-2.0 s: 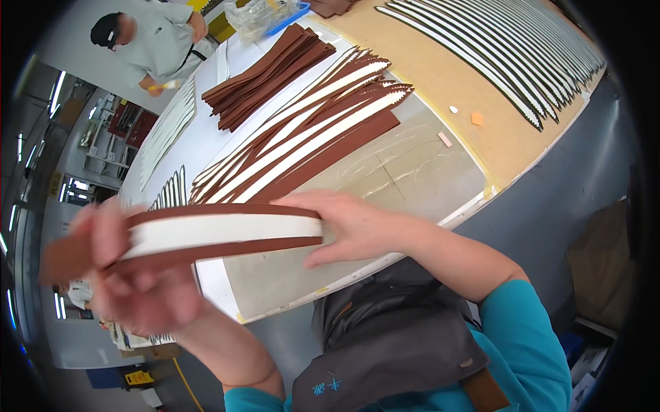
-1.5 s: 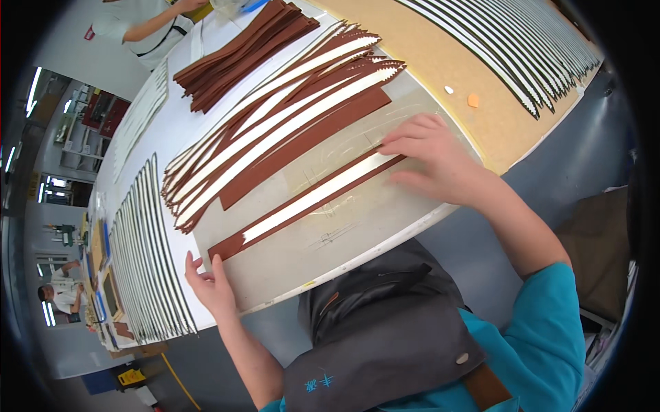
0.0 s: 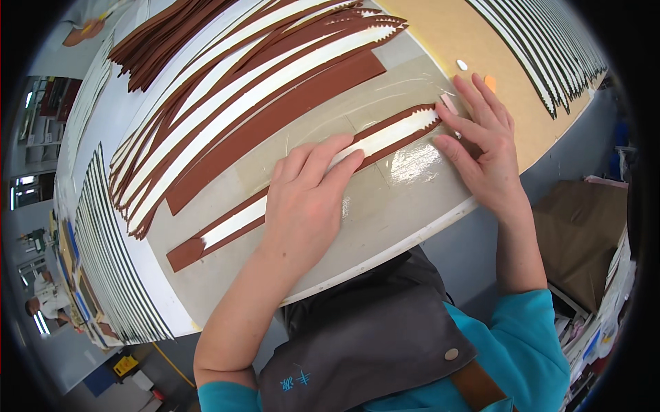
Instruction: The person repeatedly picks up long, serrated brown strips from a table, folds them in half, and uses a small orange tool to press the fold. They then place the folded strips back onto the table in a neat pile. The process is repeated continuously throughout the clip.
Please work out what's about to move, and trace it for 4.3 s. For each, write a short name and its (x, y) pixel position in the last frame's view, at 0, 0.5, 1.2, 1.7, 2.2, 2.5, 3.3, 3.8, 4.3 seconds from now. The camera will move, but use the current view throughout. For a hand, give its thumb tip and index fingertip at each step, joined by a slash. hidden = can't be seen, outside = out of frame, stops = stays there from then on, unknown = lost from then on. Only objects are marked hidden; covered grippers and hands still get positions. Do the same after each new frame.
brown leather strip with white backing: (299, 181) (300, 188) (285, 189) (282, 189) (260, 203) (257, 209) (272, 201) (272, 203) (262, 204)
left hand: (333, 183)/(355, 156) (341, 184)/(360, 155) (347, 179)/(364, 154) (354, 170)/(373, 146) (354, 170)/(351, 145) (339, 172)/(343, 159) (322, 193)/(326, 169) (320, 194)/(327, 176) (314, 201)/(321, 180)
right hand: (439, 139)/(439, 109) (437, 126)/(446, 100) (391, 135)/(391, 110) (379, 129)/(371, 128) (371, 150)/(365, 139) (384, 186)/(374, 153) (386, 180)/(367, 156) (383, 182)/(365, 157) (375, 178)/(352, 158)

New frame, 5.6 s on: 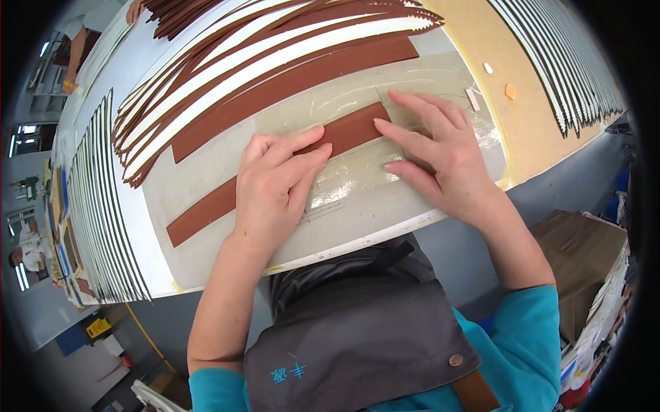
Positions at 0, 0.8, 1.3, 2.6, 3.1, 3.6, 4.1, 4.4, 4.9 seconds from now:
brown leather strip with white backing: (276, 163) (282, 164) (283, 162) (268, 167) (282, 160) (270, 166) (253, 177) (248, 179) (248, 180)
small orange chalk-like tool: (510, 91) (510, 91) (510, 91) (510, 91) (510, 91) (511, 86) (313, 131) (305, 131) (302, 135)
left hand: (317, 166)/(328, 148) (303, 175)/(340, 154) (301, 183)/(337, 157) (319, 203)/(306, 158) (313, 205)/(300, 162) (318, 207)/(302, 163) (328, 202)/(308, 160) (333, 204)/(310, 161) (333, 206)/(310, 161)
right hand: (398, 166)/(385, 129) (400, 178)/(384, 138) (396, 184)/(382, 141) (404, 166)/(391, 135) (513, 104)/(517, 85) (515, 94)/(517, 85) (329, 122)/(329, 114) (321, 118)/(324, 114) (324, 123)/(326, 119)

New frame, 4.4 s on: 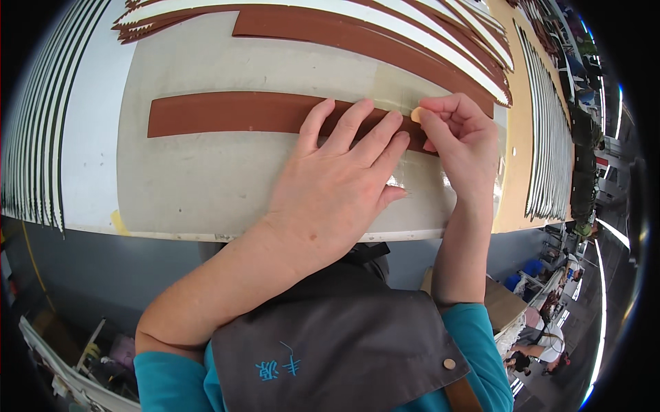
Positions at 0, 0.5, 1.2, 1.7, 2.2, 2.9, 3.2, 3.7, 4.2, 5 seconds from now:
brown leather strip with white backing: (305, 113) (304, 115) (306, 112) (303, 113) (305, 114) (304, 112) (311, 119) (324, 122) (369, 58) (369, 58)
brown leather strip with white backing: (330, 5) (330, 5) (330, 5) (330, 5) (330, 5) (330, 5) (330, 5) (330, 5) (337, 31) (349, 21)
small orange chalk-like tool: (418, 114) (416, 116) (423, 142) (413, 145) (420, 118) (472, 122) (519, 172) (515, 184) stops
left hand: (395, 190)/(400, 140) (395, 192)/(401, 140) (390, 189)/(397, 137) (390, 190)/(396, 138) (392, 189)/(397, 139) (392, 190)/(398, 141) (321, 141)/(338, 119) (184, 135)/(170, 117) (281, 11)/outside outside
right hand: (422, 111)/(421, 107) (418, 115)/(419, 112) (426, 140)/(430, 137) (414, 146)/(418, 143) (425, 116)/(428, 114) (478, 126)/(478, 119) (524, 171)/(525, 166) (447, 152)/(460, 136) (493, 105)/(497, 96) (484, 90)/(493, 78)

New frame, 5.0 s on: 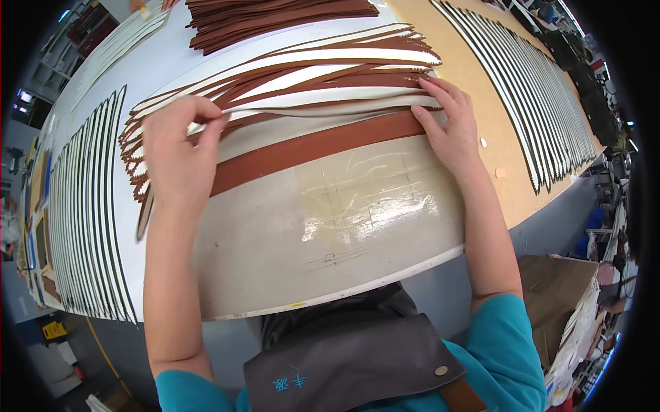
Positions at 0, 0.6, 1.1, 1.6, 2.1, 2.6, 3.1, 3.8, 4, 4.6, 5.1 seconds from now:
brown leather strip with white backing: (294, 107) (334, 208) (349, 201) (375, 192) (361, 195) (366, 194) (374, 195) (308, 216) (303, 217) (273, 226) (289, 225)
left hand: (221, 127)/(213, 120) (207, 234)/(209, 216) (345, 241)/(353, 202) (358, 239)/(368, 203) (365, 205)/(382, 193) (376, 207)/(391, 193) (370, 207)/(393, 192) (376, 204)/(400, 189) (381, 200)/(403, 187) (401, 199)/(398, 173) (386, 203)/(390, 180)
right hand: (419, 105)/(421, 87) (448, 198)/(451, 166) (434, 205)/(444, 172) (447, 202)/(456, 176) (451, 197)/(457, 173) (451, 198)/(456, 174) (449, 198)/(455, 175) (454, 177)/(460, 154) (422, 175)/(431, 160) (416, 197)/(410, 179) (411, 222)/(409, 188)

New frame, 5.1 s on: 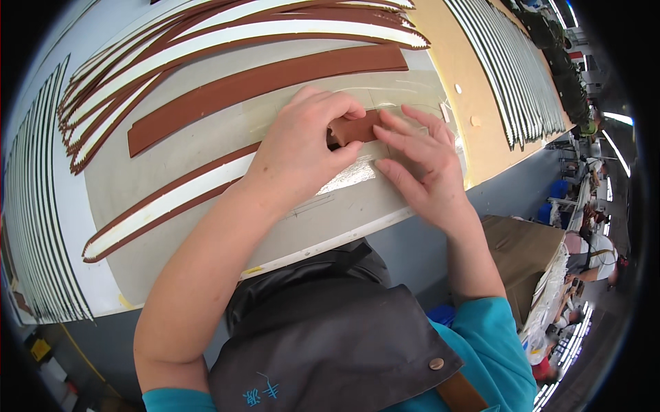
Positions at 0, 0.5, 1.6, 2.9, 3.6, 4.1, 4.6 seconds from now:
brown leather strip with white backing: (235, 169) (249, 160) (256, 158) (226, 171) (244, 164) (243, 161) (238, 162)
left hand: (353, 144)/(357, 117) (343, 145)/(344, 114) (303, 161)/(315, 131) (307, 152)/(307, 135) (292, 165)/(302, 149) (290, 164)/(300, 147) (290, 164)/(306, 142)
right hand: (382, 167)/(379, 128) (372, 168)/(370, 117) (370, 167)/(370, 125) (371, 135)/(366, 113) (379, 164)/(377, 132) (380, 160)/(375, 130) (381, 156)/(376, 130)

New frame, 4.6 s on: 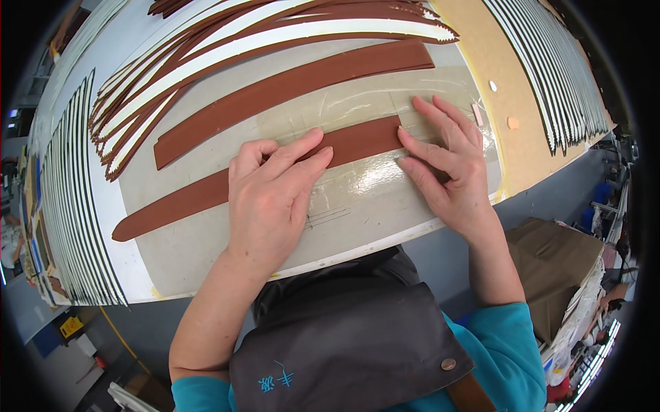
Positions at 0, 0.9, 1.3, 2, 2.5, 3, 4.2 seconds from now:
brown leather strip with white backing: (258, 173) (257, 170) (263, 167) (225, 184) stops
small orange chalk-like tool: (514, 123) (514, 123) (512, 122) (308, 131) (304, 134) (307, 133) (396, 132)
left hand: (310, 173)/(325, 152) (294, 196)/(305, 161) (294, 195)/(305, 161) (314, 193)/(317, 161) stops
right hand: (407, 163)/(400, 135) (525, 125)/(528, 112) (509, 122)/(516, 119) (329, 120)/(332, 112) (325, 124)/(331, 118) (330, 119)/(335, 113) (402, 125)/(407, 117)

